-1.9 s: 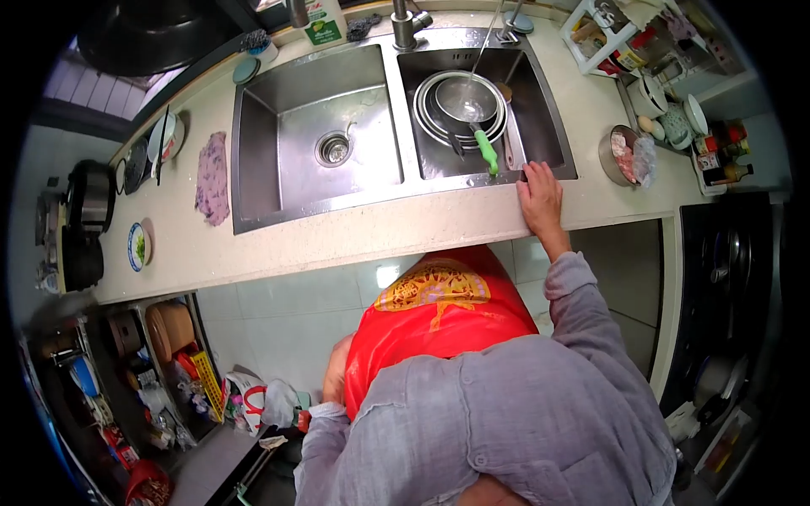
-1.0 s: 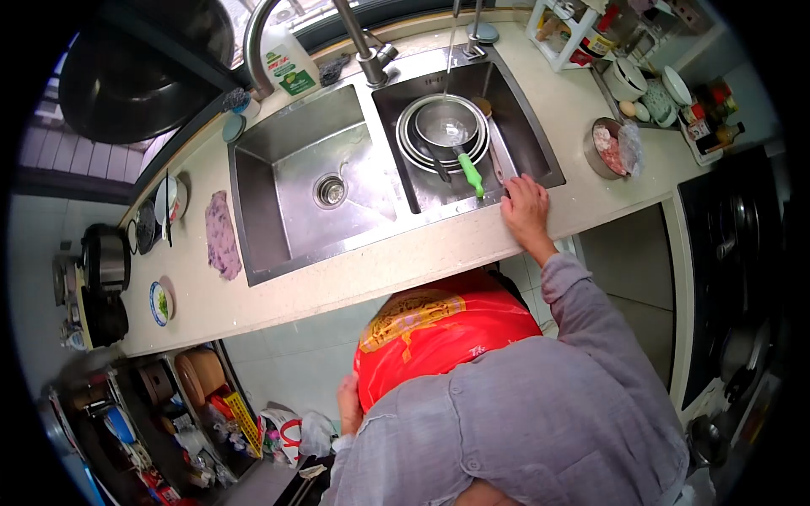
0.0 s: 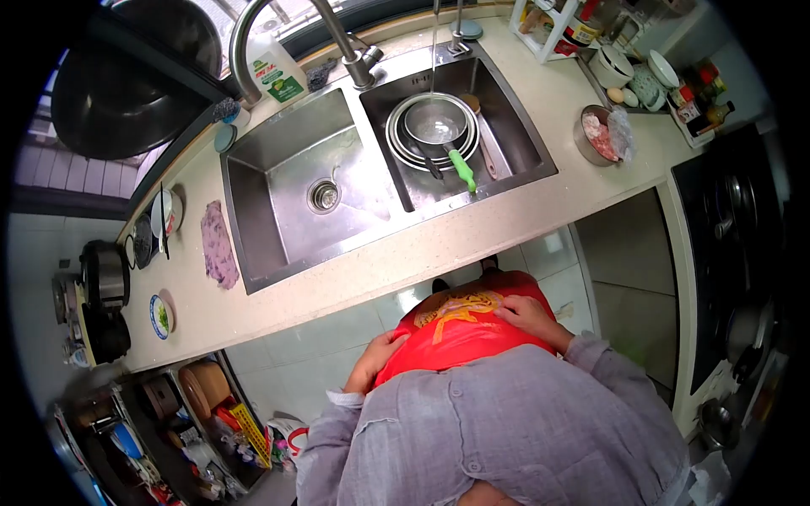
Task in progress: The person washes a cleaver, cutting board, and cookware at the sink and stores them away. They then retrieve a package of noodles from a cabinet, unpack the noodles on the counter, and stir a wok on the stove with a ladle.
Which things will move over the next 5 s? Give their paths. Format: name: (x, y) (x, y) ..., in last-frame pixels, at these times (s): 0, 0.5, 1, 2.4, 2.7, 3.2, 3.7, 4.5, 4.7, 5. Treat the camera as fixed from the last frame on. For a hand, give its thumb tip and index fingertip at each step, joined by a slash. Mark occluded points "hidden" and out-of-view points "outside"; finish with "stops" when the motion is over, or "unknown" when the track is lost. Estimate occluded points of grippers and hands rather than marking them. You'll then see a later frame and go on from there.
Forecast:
left hand: (405, 335)/(407, 334) (378, 366)/(382, 367) (394, 321)/(383, 323) (357, 373)/(373, 368) (376, 345)/(383, 351) (361, 307)/(366, 310) (376, 264)/(381, 267) (289, 143)/(287, 143) (300, 147)/(296, 148) (295, 160)/(299, 161)
right hand: (497, 313)/(503, 311) (452, 309)/(459, 304) (507, 317)/(514, 316) (491, 314)/(497, 311) (512, 318)/(517, 317) (530, 296)/(525, 296) (605, 483)/outside (349, 299)/(340, 274) (347, 298)/(339, 290) (365, 324)/(355, 322)

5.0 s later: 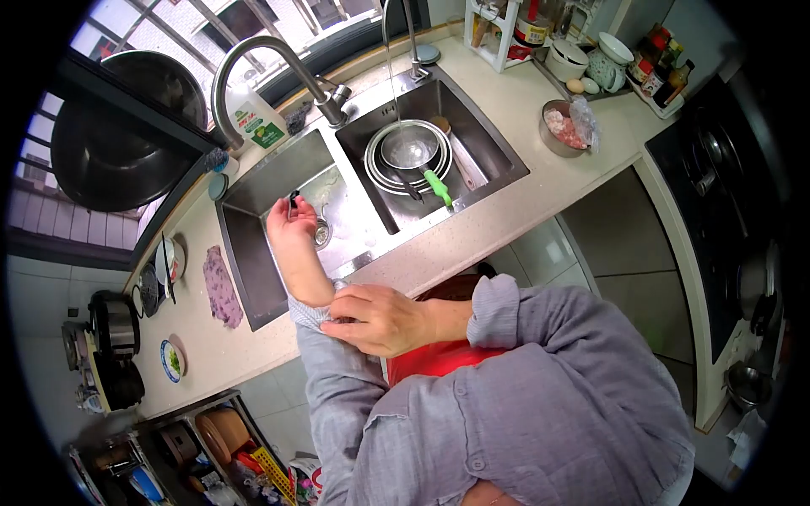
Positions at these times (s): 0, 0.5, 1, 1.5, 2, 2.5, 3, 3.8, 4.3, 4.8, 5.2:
left hand: (280, 198)/(285, 199) (272, 178)/(275, 176) (251, 178)/(257, 170) (244, 181)/(249, 170) (239, 181)/(239, 182) (301, 208)/(289, 207) (312, 200)/(331, 185) (487, 250)/(470, 220) (487, 250)/(477, 241) (500, 267)/(505, 257) (475, 216)/(483, 222)
right hand: (351, 333)/(341, 331) (313, 239)/(316, 216) (332, 293)/(313, 303) (341, 295)/(293, 266) (326, 300)/(329, 248) (301, 320)/(285, 311) (278, 223)/(276, 203) (458, 86)/(457, 78) (431, 125)/(433, 121) (469, 122)/(465, 120) (479, 99)/(475, 102)

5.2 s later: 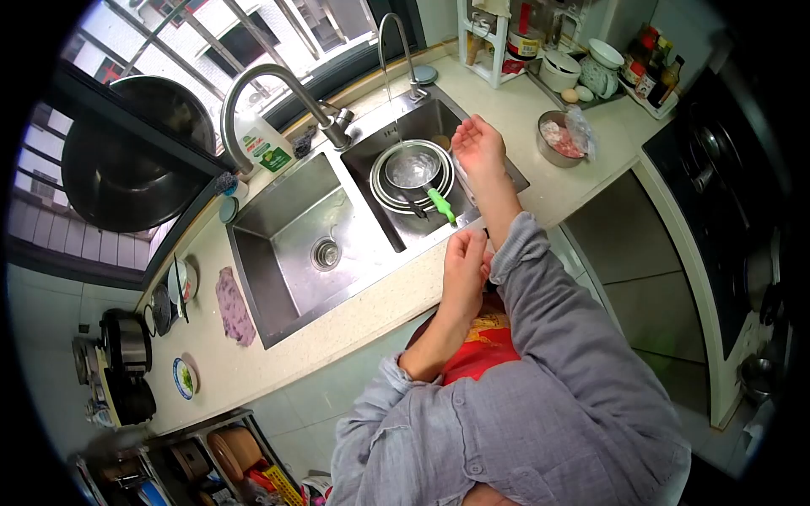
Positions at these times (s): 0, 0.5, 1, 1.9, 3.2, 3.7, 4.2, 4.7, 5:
steel scoop with green handle: (415, 171) (415, 171) (415, 171) (415, 171) (422, 155) (420, 143) (433, 130) (541, 101) (642, 99)
left hand: (474, 231)/(483, 236) (482, 231)/(509, 238) (497, 260)/(515, 278) (560, 302)/(552, 258) (445, 203)/(430, 200) (444, 187)/(442, 193) (451, 190)/(447, 192) (515, 171)/(513, 166) (620, 143)/(613, 138)
right hand: (475, 117)/(471, 120) (480, 110)/(475, 109) (431, 137)/(428, 133) (457, 181)/(456, 174) (467, 160)/(468, 163) (420, 100)/(419, 94) (438, 98)/(440, 92) (624, 193)/(621, 193) (694, 224)/(692, 223)

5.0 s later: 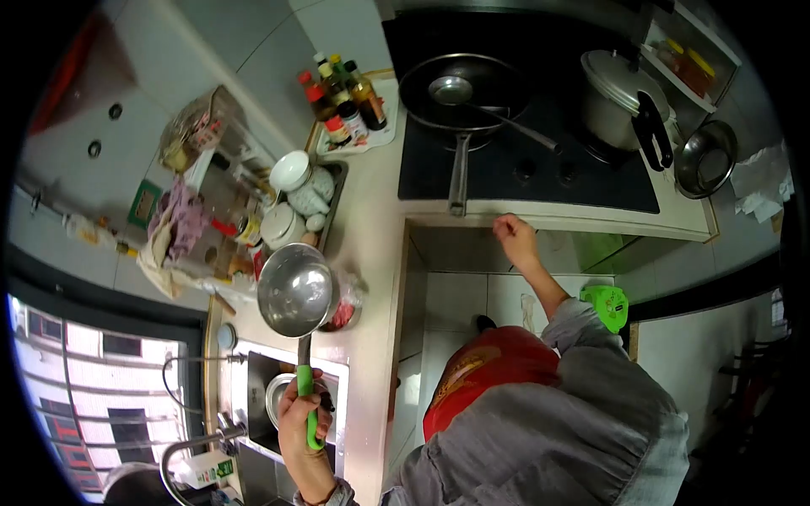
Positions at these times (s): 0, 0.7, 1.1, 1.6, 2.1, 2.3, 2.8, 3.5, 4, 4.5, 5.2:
steel scoop with green handle: (297, 299) (466, 62) (464, 63) (422, 66) (269, 293) (253, 374) (290, 423) hidden hidden hidden hidden
long metal ladle: (485, 110) (485, 110) (501, 109) (510, 105) (496, 119) (495, 112) (491, 105) (491, 105) (491, 105) hidden hidden
left hand: (313, 400)/(315, 377) (440, 113)/(438, 115) (441, 114)/(437, 113) (389, 128)/(395, 127) (296, 394)/(295, 370) (295, 437)/(293, 419) (309, 448)/(311, 445) (343, 424)/(328, 418) (599, 397)/(598, 388) (680, 348)/(681, 344) (745, 340)/(743, 337)
right hand: (497, 224)/(495, 223) (550, 117)/(533, 114) (548, 143)/(538, 123) (546, 142)/(539, 121) (519, 150)/(511, 137) (535, 134)/(514, 134) (525, 237)/(517, 234) (628, 353)/(624, 348) (706, 437)/(705, 433) (733, 412)/(732, 409) (766, 371)/(764, 370)

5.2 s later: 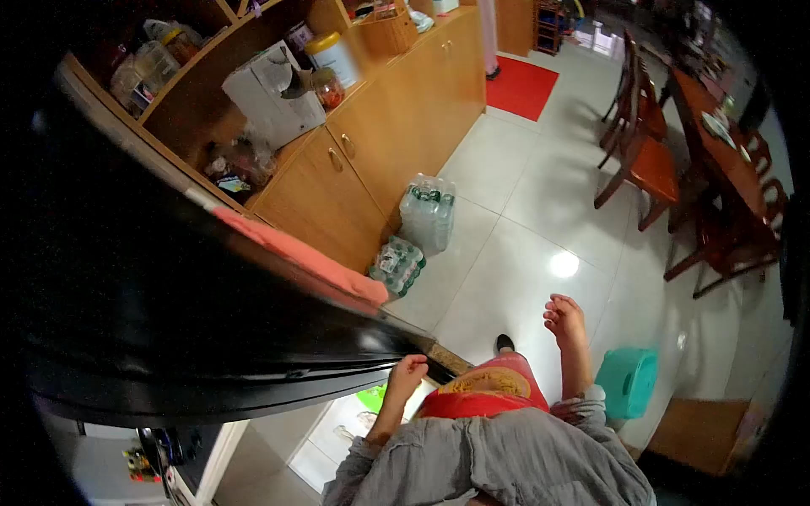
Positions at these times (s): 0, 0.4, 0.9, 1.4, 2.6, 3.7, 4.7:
pack of large water bottles: (428, 213) (428, 213) (428, 213) (428, 213) (433, 209) (444, 191) (462, 180)
left hand: (426, 365)/(425, 359) (448, 291)/(446, 288) (391, 223)/(390, 223) (360, 244)/(356, 245) (493, 193)/(493, 199) (474, 202)/(474, 206) (463, 208)/(464, 212)
right hand: (557, 298)/(554, 296) (540, 197)/(537, 199) (458, 135)/(456, 139) (439, 129)/(439, 133) (436, 185)/(433, 186) (451, 169)/(453, 171) (378, 176)/(366, 173)

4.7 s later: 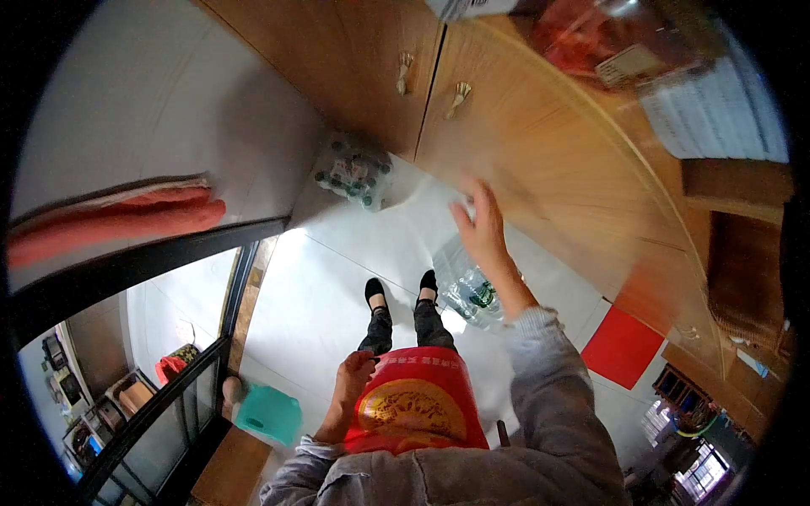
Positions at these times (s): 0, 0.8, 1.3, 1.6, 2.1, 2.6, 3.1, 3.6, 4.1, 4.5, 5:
wooden cabinet door: (525, 145) (538, 276) (514, 279) (518, 280) (509, 266) (542, 259) (551, 248) (560, 241) (553, 260) (551, 275) (523, 284)
black and white noodle package: hidden (600, 167) (600, 167) (588, 160) (560, 145) (324, 282) outside outside outside (476, 326) hidden
left hand: (371, 362)/(372, 354) (331, 334)/(335, 324) (581, 190)/(584, 155) (597, 153)/(602, 138) (552, 158)/(554, 123) (232, 332)/(295, 270) (178, 489)/outside outside (190, 490)/(171, 505) (433, 334)/(444, 301) (610, 151)/(604, 130)
right hand: (454, 206)/(467, 173) (415, 319)/(437, 311) (419, 340)/(432, 327) (424, 353)/(435, 339) (407, 334)/(421, 324) (424, 311)/(438, 301) (427, 307)/(445, 303) (438, 308)/(446, 303) (441, 331)/(454, 331) (438, 344)/(459, 329) (437, 351)/(453, 349)

